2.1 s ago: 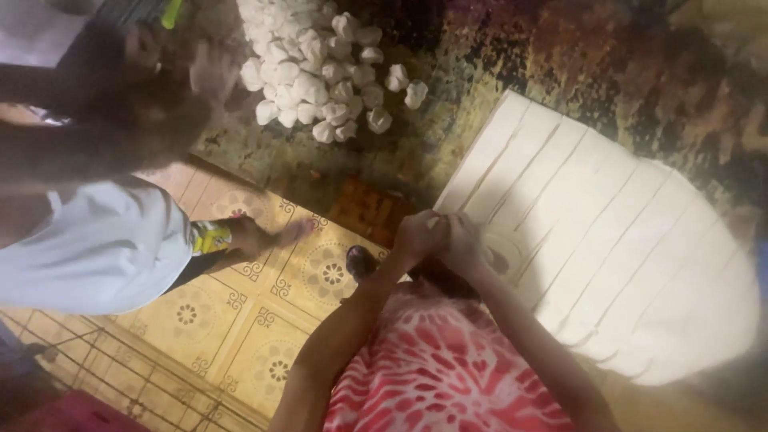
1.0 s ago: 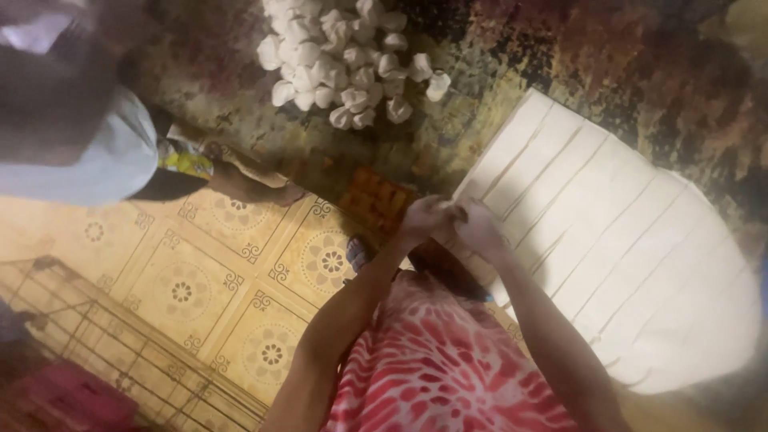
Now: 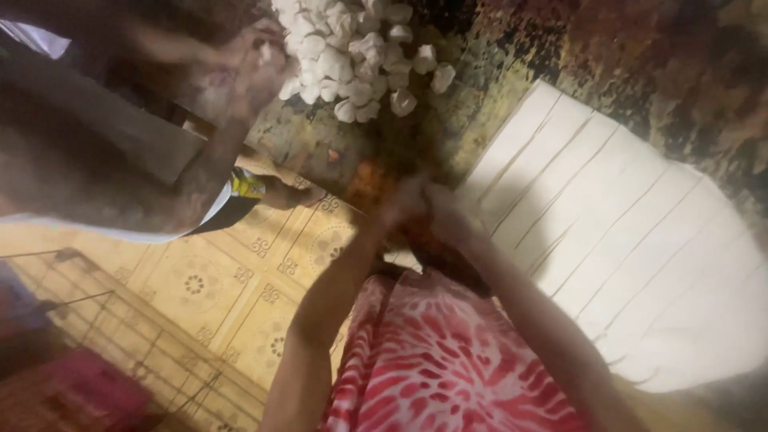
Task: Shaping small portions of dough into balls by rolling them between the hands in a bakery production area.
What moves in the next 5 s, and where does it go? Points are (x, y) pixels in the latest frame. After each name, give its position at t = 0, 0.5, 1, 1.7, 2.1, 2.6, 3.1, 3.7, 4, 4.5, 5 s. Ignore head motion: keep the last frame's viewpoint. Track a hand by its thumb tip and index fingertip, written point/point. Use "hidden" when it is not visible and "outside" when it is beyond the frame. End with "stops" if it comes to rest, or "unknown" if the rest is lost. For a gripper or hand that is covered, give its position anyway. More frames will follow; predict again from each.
short dough strip: (466, 223) (464, 226) (455, 220) (448, 214) (450, 218) (393, 253) (427, 227) (437, 221) (434, 223) hidden hidden
long white dough strip: (506, 144) (506, 144) (506, 144) (506, 144) (506, 144) (506, 144) (506, 144) (506, 144) (506, 144) (506, 144) (504, 129)
left hand: (429, 196)/(429, 162) (448, 205)/(447, 201) (446, 193)/(439, 200) (431, 203)/(422, 179) (449, 212)/(443, 210) (409, 173)/(396, 170) (436, 225)/(433, 210) (444, 213)/(437, 217) (438, 214)/(428, 221) (437, 159)/(436, 150) (544, 93)/(544, 70)
right hand: (434, 209)/(448, 195) (455, 231)/(450, 196) (443, 221)/(446, 216) (447, 210)/(447, 195) (455, 229)/(447, 197) (423, 235)/(407, 230) (432, 244)/(429, 217) (442, 231)/(438, 216) (438, 247)/(428, 235) (470, 232)/(473, 212) (443, 181)/(448, 180)

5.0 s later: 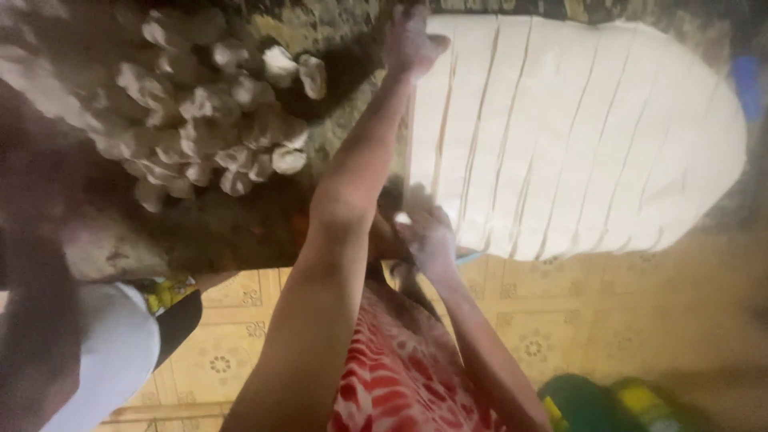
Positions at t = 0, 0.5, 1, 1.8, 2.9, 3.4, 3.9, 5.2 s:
long white dough strip: (428, 120) (345, 205) (355, 232) (485, 209) (485, 207) (493, 219) (495, 219) (509, 222)
small dough ball: hidden hidden hidden hidden hidden (395, 254) (341, 146) (341, 146)
left hand: (445, 43)/(430, 14) (275, 218)/(265, 207) (337, 269)/(311, 254) (394, 270)/(388, 282) (403, 255)/(399, 264) (421, 265)/(405, 249) (414, 250)/(403, 262) (405, 227)/(394, 235)
right hand: (402, 225)/(405, 218) (399, 204)/(425, 181) (420, 279)/(416, 244) (399, 287)/(408, 271) (415, 279)/(423, 262) (415, 287)/(403, 271) (425, 278)/(429, 262) (435, 270)/(439, 255)

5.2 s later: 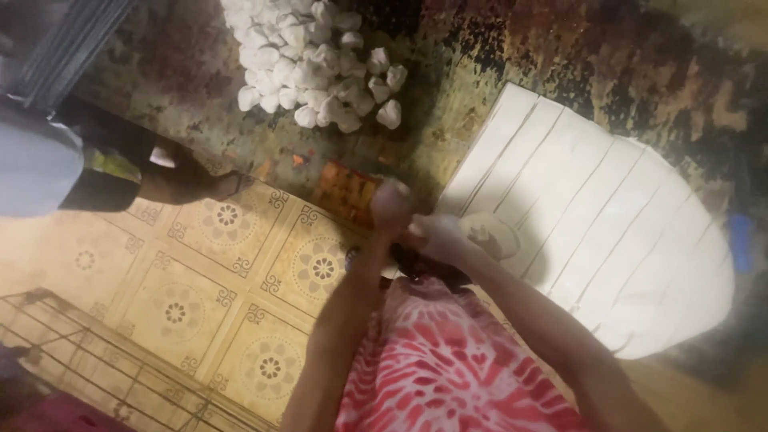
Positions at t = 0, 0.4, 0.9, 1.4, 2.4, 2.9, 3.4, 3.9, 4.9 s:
long white dough strip: (490, 230) (491, 240) (488, 239) (466, 224) (451, 225) (421, 212) (419, 225) (415, 215) hidden
left hand: (406, 185)/(395, 186) (424, 225)/(431, 209) (456, 209)/(449, 211) (419, 176)/(396, 141) (424, 198)/(418, 206) (396, 160)/(365, 133) (426, 225)/(426, 211) (418, 203)/(414, 213) (421, 205)/(417, 201)
right hand: (413, 226)/(421, 221) (417, 228)/(425, 214) (435, 233)/(444, 213) (433, 210)/(437, 169) (425, 216)/(432, 222) (414, 209)/(425, 198) (415, 231)/(422, 218) (416, 234)/(413, 217) (432, 214)/(442, 189)

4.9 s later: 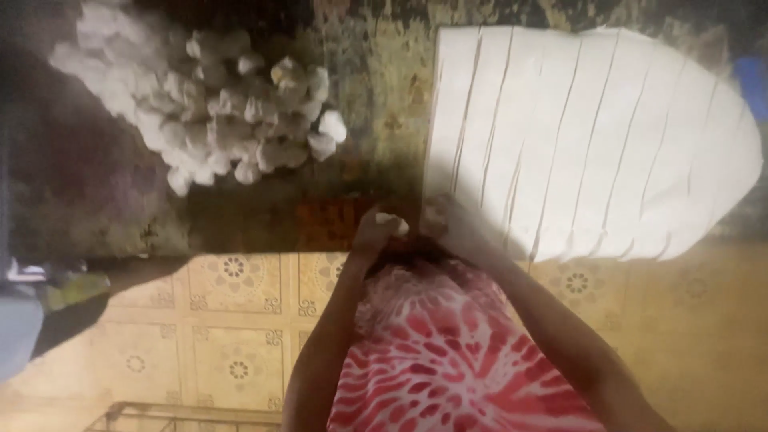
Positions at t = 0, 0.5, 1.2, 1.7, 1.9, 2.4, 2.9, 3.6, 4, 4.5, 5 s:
long white dough strip: (449, 126) (449, 126) (364, 206) (349, 206) (415, 174) (401, 181) (432, 165) (427, 172) (423, 197) (435, 184) (428, 187)
small dough ball: hidden hidden hidden hidden hidden (280, 265) (227, 220) stops
small dough ball: hidden hidden hidden hidden hidden hidden hidden (305, 237) (229, 224) (201, 220) (201, 220)
left hand: (407, 220)/(401, 213) (437, 42)/(433, 31) (299, 246)/(287, 229) (281, 236)/(276, 234) (311, 248)/(306, 240) (286, 243)/(295, 255) (327, 253)/(324, 248) (310, 225)/(312, 233) (286, 212)/(228, 198) (326, 228)/(324, 222) (297, 210)/(298, 215)
right hand: (422, 228)/(420, 197) (490, 171)/(489, 171) (416, 200)/(434, 169) (415, 212)/(421, 201) (335, 253)/(329, 229) (327, 278)/(323, 265) (343, 264)/(318, 236) (338, 252)/(334, 239) (298, 252)/(301, 241) (345, 250)/(310, 220) (344, 257)/(342, 250)

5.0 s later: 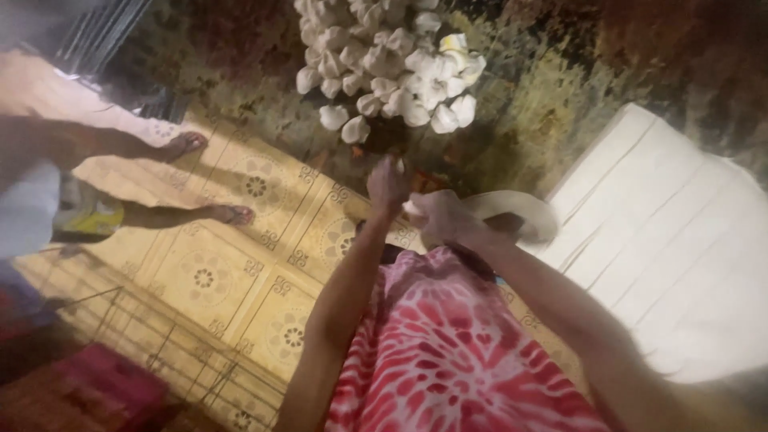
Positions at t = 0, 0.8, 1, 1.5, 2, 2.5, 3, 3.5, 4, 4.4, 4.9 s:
long white dough strip: (523, 205) (529, 207) (526, 211) (526, 218) (525, 215) (511, 221) (509, 222) (502, 224) (479, 225) (465, 210) (437, 174)
left hand: (407, 159)/(401, 165) (430, 186)/(424, 191) (423, 182)/(413, 190) (428, 203)/(425, 183) (446, 189)/(440, 191) (420, 151)/(395, 113) (449, 196)/(438, 185) (434, 171)/(425, 180) (441, 188)/(436, 177) (456, 191)/(450, 188) (422, 139)/(393, 97)
right hand: (419, 222)/(420, 216) (426, 187)/(430, 183) (430, 206)/(429, 208) (426, 197)/(421, 180) (443, 216)/(441, 185) (418, 195)/(427, 186) (448, 208)/(446, 191) (433, 221)/(441, 211) (458, 208)/(442, 182) (449, 216)/(451, 182) (424, 196)/(431, 190)

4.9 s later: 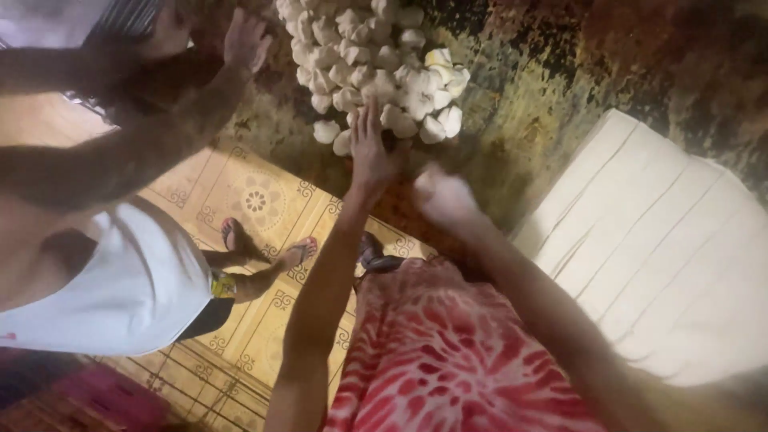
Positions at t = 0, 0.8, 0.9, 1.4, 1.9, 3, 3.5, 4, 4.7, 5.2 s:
long white dough strip: (427, 184) (429, 206) (428, 207) (456, 202) (440, 227) hidden hidden hidden hidden hidden
long white dough strip: (568, 186) (568, 186) (568, 186) (568, 186) (568, 186) (568, 186) (595, 193) (517, 188) (500, 231) (527, 215)
left hand: (412, 150)/(383, 111) (428, 194)/(423, 203) (428, 194)/(418, 205) (427, 182)/(413, 153) (446, 222)/(442, 212) (415, 214)/(415, 194) (618, 138)/(634, 105) (489, 176)/(474, 157) (451, 221)/(442, 201) (460, 190)/(455, 168)
right hand: (415, 206)/(422, 199) (434, 226)/(429, 193) (434, 226)/(431, 213) (440, 216)/(441, 188) (443, 239)/(438, 216) (474, 241)/(474, 244) (554, 270)/(551, 276) (525, 231)/(537, 232) (540, 264)/(548, 255) (459, 201)/(469, 175)

